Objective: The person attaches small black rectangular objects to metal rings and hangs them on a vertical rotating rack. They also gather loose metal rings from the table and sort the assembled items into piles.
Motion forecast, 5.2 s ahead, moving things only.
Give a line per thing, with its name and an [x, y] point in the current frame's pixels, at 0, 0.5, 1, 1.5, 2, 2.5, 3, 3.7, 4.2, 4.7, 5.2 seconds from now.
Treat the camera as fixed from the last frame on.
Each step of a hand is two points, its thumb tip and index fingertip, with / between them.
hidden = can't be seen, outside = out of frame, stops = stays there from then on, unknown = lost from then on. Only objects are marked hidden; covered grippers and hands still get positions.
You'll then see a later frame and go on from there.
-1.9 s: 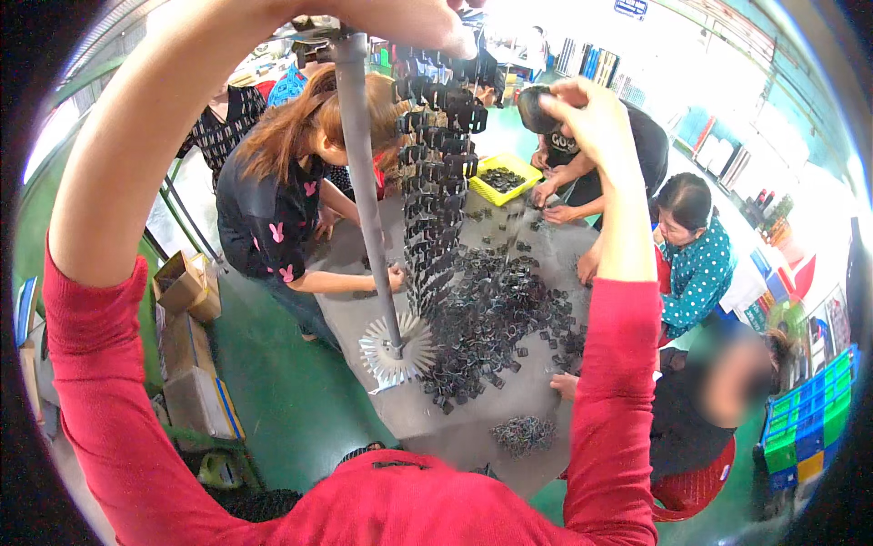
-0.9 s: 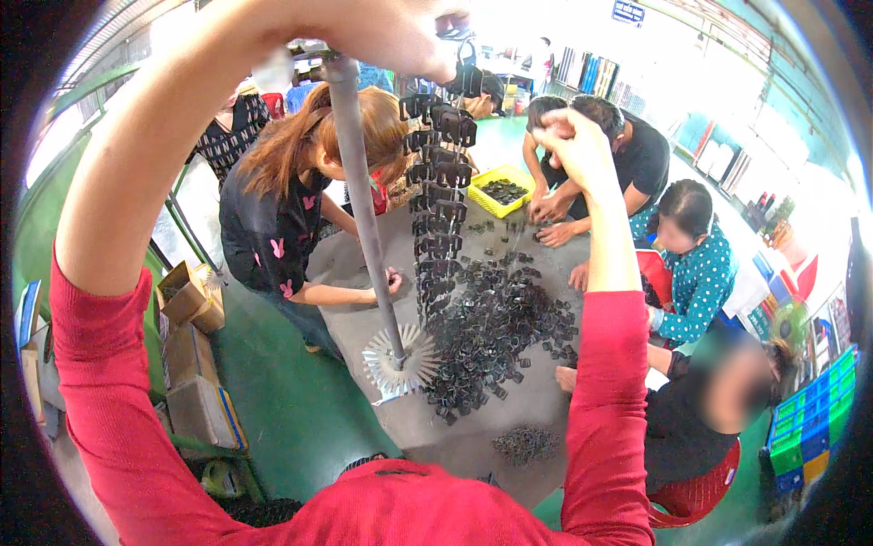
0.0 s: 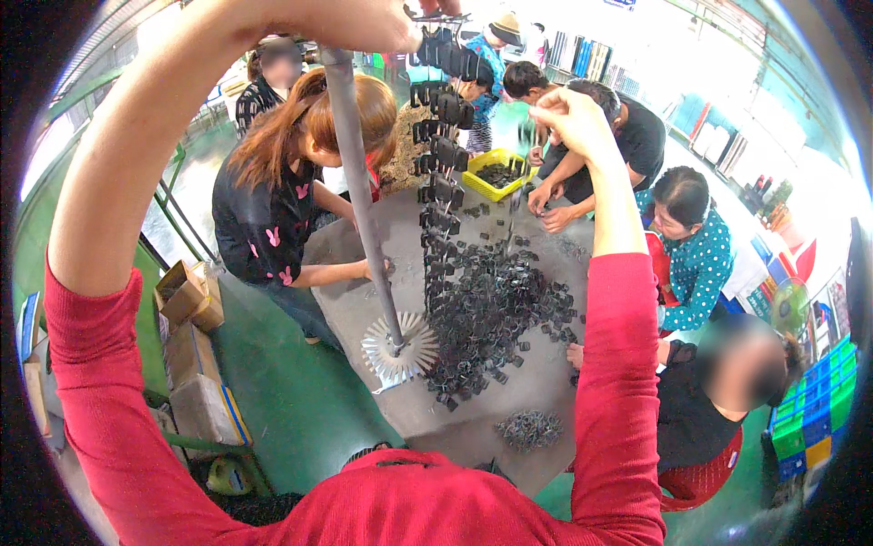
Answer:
metal rack pole with slotted discs: [363, 205] [351, 202] [378, 201] [357, 189] [349, 198] [325, 223] [348, 235] [353, 213] [358, 197] [336, 228] [320, 252]
chain of hooked black parts: hidden hidden hidden hidden hidden [412, 208] [437, 225] [443, 207] [450, 189] hidden hidden
left hand: [407, 35]/[460, 1] [378, 24]/[388, 27] [439, 43]/[454, 2] [387, 16]/[386, 22] [428, 38]/[424, 17] [355, 27]/[389, 13] [394, 66]/[371, 56] [443, 55]/[450, 31] [408, 12]/[405, 19] unknown
right hand: [531, 110]/[539, 107] [449, 50]/[451, 48] [525, 93]/[533, 77] [511, 53]/[498, 45] [451, 46]/[456, 23] [511, 65]/[501, 63] [437, 68]/[438, 48] [541, 110]/[548, 103] [479, 36]/[459, 35] [444, 142]/[455, 113] [260, 94]/[267, 109]

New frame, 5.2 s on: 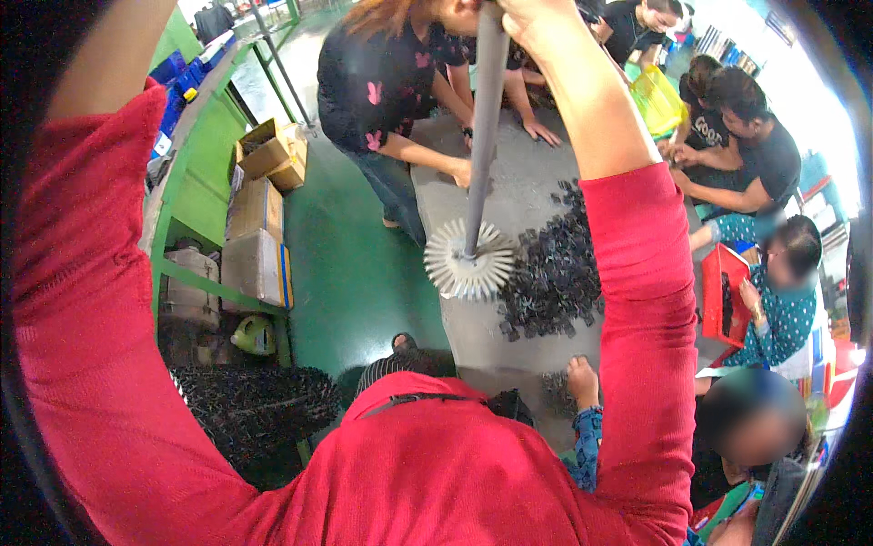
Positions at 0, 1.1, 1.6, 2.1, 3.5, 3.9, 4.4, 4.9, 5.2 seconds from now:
metal rack pole with slotted discs: [484, 123] [242, 61] [280, 36] [316, 25] [313, 40] [318, 21] [353, 34] stops
left hand: outside outside [217, 50]/[221, 38] [259, 18]/[248, 13] outside [250, 6]/outside [287, 28]/[289, 28] [285, 123]/[281, 126] [325, 184]/[323, 191]
right hand: outside [220, 28]/[227, 36] [264, 10]/[272, 14] [309, 4]/[314, 11] [304, 36]/[301, 27] [306, 11]/[305, 5] [306, 91]/[312, 92] [296, 193]/[307, 198] [330, 226]/[342, 232]

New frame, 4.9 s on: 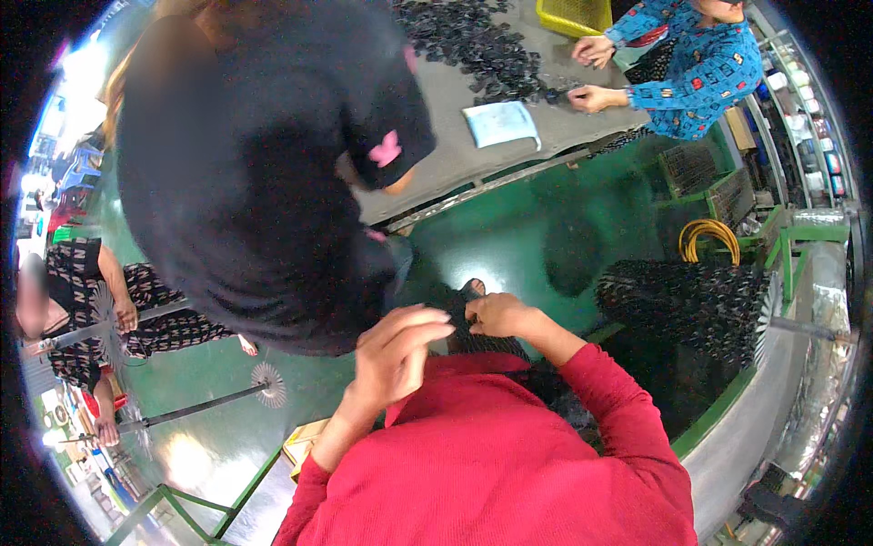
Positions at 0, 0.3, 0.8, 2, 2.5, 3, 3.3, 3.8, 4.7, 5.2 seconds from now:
bunch of metal wire hooks: [562, 87] [562, 87] [562, 87] [562, 87] [562, 87] [562, 87] [574, 106] [573, 97] [575, 93] [575, 87]
pile of black rectangular parts: [467, 41] [467, 41] [467, 41] [469, 45] [463, 53] [460, 63] [460, 62] [461, 66] [443, 86] [443, 86]
left hand: [421, 336]/[443, 330] [523, 226]/[539, 220] [531, 114]/[532, 115] [440, 95]/[426, 100] [502, 110]/[502, 94] [517, 105]/[524, 93] [530, 119]/[536, 106] [541, 96]/[539, 85] [552, 106]/[549, 96] [570, 109]/[568, 101]
right hand: [471, 335]/[470, 321] [524, 256]/[522, 243] [540, 156]/[537, 151] [449, 91]/[456, 76] [535, 124]/[536, 108] [543, 133]/[548, 120] [590, 134]/[598, 132] [590, 123]/[595, 117] [584, 125]/[593, 121] [572, 113]/[578, 108]

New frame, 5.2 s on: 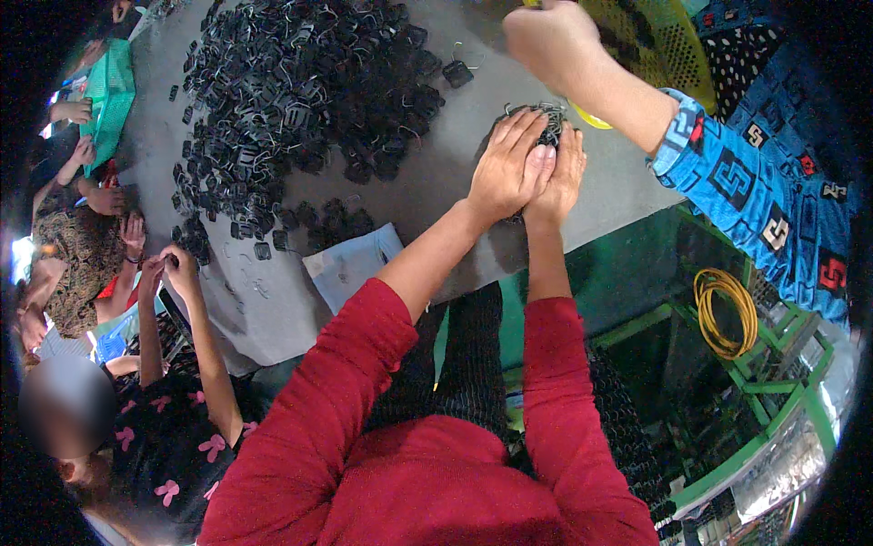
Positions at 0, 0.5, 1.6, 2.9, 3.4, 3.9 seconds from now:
bunch of metal wire hooks: [543, 136] [482, 175] [126, 379] outside [180, 502] [149, 415]
left hand: [540, 151]/[542, 120] [498, 137]/[513, 118] [206, 232]/[197, 193] [271, 526]/[264, 514] [197, 467]/[191, 453] [167, 364]/[166, 352]
right hand: [548, 148]/[568, 126] [535, 145]/[529, 123] [239, 192]/[227, 175] [267, 511]/[263, 509] [199, 455]/[194, 449] [172, 360]/[169, 350]

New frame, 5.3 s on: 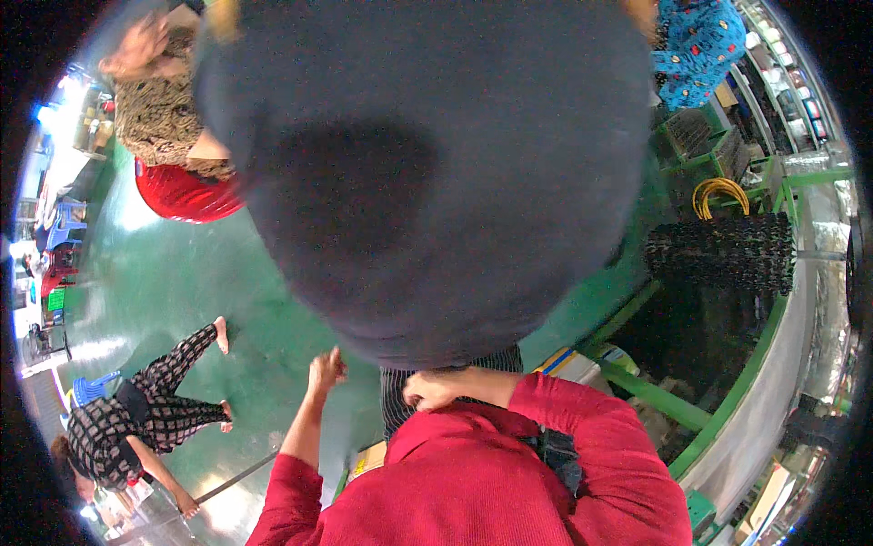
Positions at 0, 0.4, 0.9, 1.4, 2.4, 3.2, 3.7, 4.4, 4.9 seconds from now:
light blue face mask: [568, 72] [568, 72] [568, 72] [568, 72] [568, 72] [568, 72] [568, 72] [562, 84] [566, 118]
pile of black rectangular parts: [546, 2] [546, 2] [546, 2] outside outside outside outside outside outside
left hand: [340, 351]/[344, 363] [539, 260]/[536, 263] [558, 100]/[558, 97] [505, 34]/[502, 47] outside [488, 18]/[484, 5] [535, 49]/[527, 38] [543, 76]/[538, 79] [543, 106]/[540, 109]
right hand: [416, 410]/[408, 403] [579, 230]/[572, 225] [584, 106]/[577, 100] [573, 38]/[570, 49] outside [513, 17]/[502, 2] [607, 51]/[609, 40] [598, 54]/[600, 40] [504, 39]/[490, 27]

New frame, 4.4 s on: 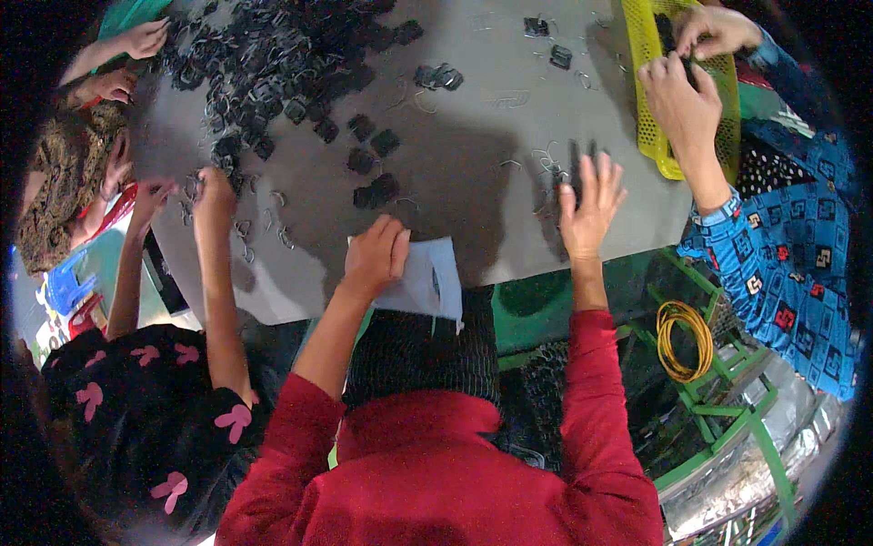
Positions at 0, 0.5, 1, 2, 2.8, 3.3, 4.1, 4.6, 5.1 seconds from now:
metal rack loaded with black parts: [546, 403] [546, 403] [546, 403] [546, 403] [606, 511] [611, 527] [584, 527] outside hidden
light blue face mask: [413, 277] [388, 334] [384, 340] [420, 209] [393, 212] [393, 212] [393, 212] [412, 224] [373, 216]
pile of black rectangular parts: [293, 61] [295, 66] outside stops
left hand: [407, 236]/[400, 235] [375, 297]/[372, 297] [365, 297]/[362, 299] [441, 141]/[447, 119] [545, 358]/[549, 353] [530, 366]/[535, 363] [399, 359]/[404, 347] [382, 242]/[361, 229] [321, 240]/[305, 241]
right hand: [563, 183]/[587, 156] [371, 150]/[346, 131] [541, 165]/[568, 143] [528, 364]/[575, 331] outside outside outside/[672, 540] unknown

